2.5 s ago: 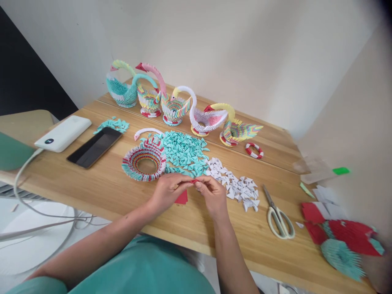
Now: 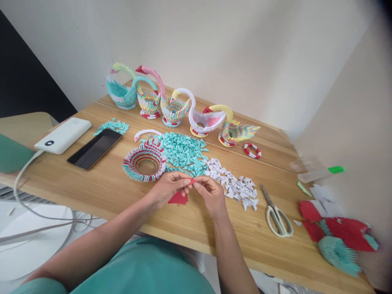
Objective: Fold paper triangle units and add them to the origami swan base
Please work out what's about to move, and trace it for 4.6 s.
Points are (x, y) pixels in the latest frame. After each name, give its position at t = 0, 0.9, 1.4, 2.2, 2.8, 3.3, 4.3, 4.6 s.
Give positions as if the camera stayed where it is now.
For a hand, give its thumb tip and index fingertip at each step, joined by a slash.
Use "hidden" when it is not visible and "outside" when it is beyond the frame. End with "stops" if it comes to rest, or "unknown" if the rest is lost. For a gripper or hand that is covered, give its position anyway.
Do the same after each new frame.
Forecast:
small red folded paper triangle: (192, 181) (193, 181) (193, 181) (193, 180) (195, 182) (196, 182) (187, 196) (185, 193)
white-handled scissors: (276, 214) (276, 214) (276, 214) (276, 214) (276, 214) (276, 214) (217, 237) (212, 231)
left hand: (191, 180)/(190, 182) (192, 180)/(192, 181) (191, 179)/(192, 181) (193, 179)/(193, 180) (196, 183)/(195, 183) (195, 182)/(193, 182) (184, 191)/(185, 194) (182, 189)/(184, 191)
right hand: (194, 183)/(194, 181) (196, 183)/(194, 181) (196, 184)/(195, 180) (195, 183)/(195, 179) (196, 184)/(198, 181) (251, 201)/(247, 195) (224, 244)/(218, 225) (219, 240)/(211, 221)

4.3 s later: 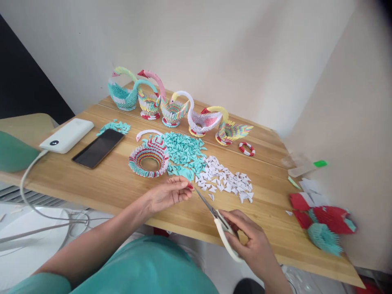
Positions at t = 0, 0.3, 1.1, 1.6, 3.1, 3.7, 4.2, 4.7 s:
small red folded paper triangle: (190, 188) (189, 185) (189, 184) (190, 183) (195, 182) (178, 181) (178, 172) (168, 164)
white-handled scissors: (219, 220) (215, 216) (210, 210) (216, 214) (272, 210) (264, 210) stops
left hand: (187, 184)/(188, 186) (186, 182)/(187, 184) (188, 184)/(189, 183) (188, 180)/(189, 181) (192, 179)/(192, 180) (173, 178)/(174, 181) (158, 191)/(161, 193) (142, 180)/(136, 151)
right hand: (225, 229)/(219, 213) (220, 226)/(213, 210) (219, 221)/(214, 206) (222, 224)/(215, 210) (268, 204)/(269, 201) (181, 183)/(179, 182) (179, 170)/(177, 170) (169, 163)/(171, 162)

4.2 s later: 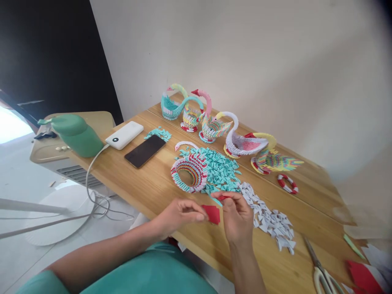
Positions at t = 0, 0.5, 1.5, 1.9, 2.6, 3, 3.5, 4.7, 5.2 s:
small red folded paper triangle: (222, 198) (208, 184) (226, 195) (224, 195) (223, 198) (218, 194) (209, 182) hidden hidden
striped origami swan base: (189, 172) (189, 173) (204, 181) (203, 182) (203, 182) (204, 181) (197, 173) (187, 168) (189, 172)
left hand: (204, 215)/(203, 217) (180, 194)/(178, 163) (203, 201)/(200, 167) (202, 201)/(201, 168) unknown
right hand: (224, 197)/(220, 195) (210, 184)/(209, 182) (230, 193)/(223, 189) (225, 196)/(224, 193) (224, 197)/(225, 185) (221, 194)/(221, 183) (214, 183)/(210, 179) (187, 188)/(183, 181) (203, 203)/(200, 192)

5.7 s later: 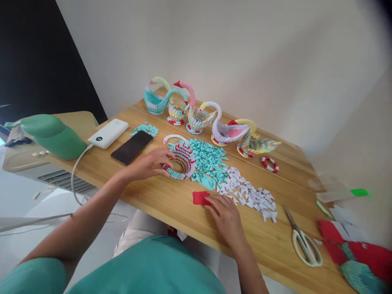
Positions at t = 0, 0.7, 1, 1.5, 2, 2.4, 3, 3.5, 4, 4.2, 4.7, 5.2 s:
red paper rectangle: (201, 198) (201, 198) (200, 198) (200, 198) (203, 197) (203, 199) (213, 200) (213, 202) (211, 200) (211, 199) (210, 199) (209, 193)
left hand: (171, 176)/(174, 169) (192, 207)/(194, 210) (194, 200)/(199, 200) (196, 197)/(198, 201) (192, 193)/(200, 194) (200, 199)/(203, 198) (215, 196)/(208, 200) (220, 201)/(212, 208) (219, 210)/(217, 198) (218, 203)/(219, 199) (214, 198)/(213, 201) (219, 196)/(216, 191)
right hand: (209, 203)/(205, 199) (205, 204)/(201, 207) (206, 204)/(203, 208) (206, 205)/(203, 206) (207, 205)/(204, 209) (210, 205)/(207, 209) (226, 202)/(221, 201) (224, 210)/(220, 209) (224, 201)/(223, 202) (222, 200)/(221, 194) (220, 199)/(217, 196) (220, 196)/(219, 188)

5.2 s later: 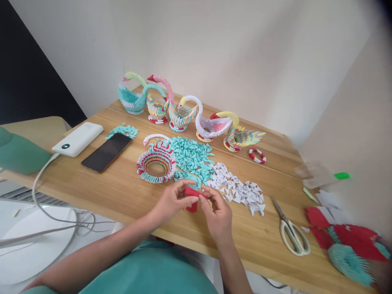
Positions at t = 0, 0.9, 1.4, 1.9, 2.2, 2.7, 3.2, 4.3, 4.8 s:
left hand: (198, 197)/(197, 191) (194, 191)/(189, 203) (191, 199)/(190, 209) (189, 201)/(189, 209) (197, 201)/(195, 205) (193, 198)/(193, 205) (195, 197)/(196, 202) (195, 195)/(195, 196) (194, 194)/(194, 198)
right hand: (201, 196)/(200, 187) (203, 204)/(194, 205) (197, 194)/(194, 197) (197, 193)/(196, 196) (199, 192)/(197, 188) (198, 194)/(196, 191) stops

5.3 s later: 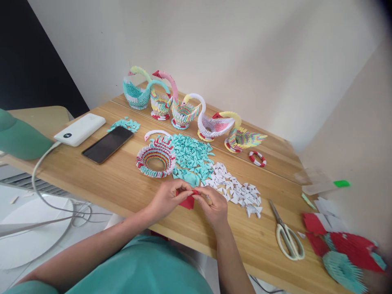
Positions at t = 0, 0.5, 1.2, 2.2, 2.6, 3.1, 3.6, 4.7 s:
red paper rectangle: (195, 193) (195, 193) (195, 193) (198, 191) (199, 186) (194, 184) stops
left hand: (192, 191)/(192, 195) (192, 193)/(193, 194) (192, 195)/(190, 201) (196, 192)/(194, 193) (196, 187)/(194, 182) (196, 185)/(192, 194) (195, 187)/(189, 199) (198, 189)/(194, 195)
right hand: (195, 195)/(192, 190) (199, 191)/(195, 195) (199, 190)/(197, 194) (203, 191)/(198, 190) (204, 190)/(200, 191) (203, 191)/(194, 192) (204, 187)/(201, 187) (202, 188)/(202, 187)

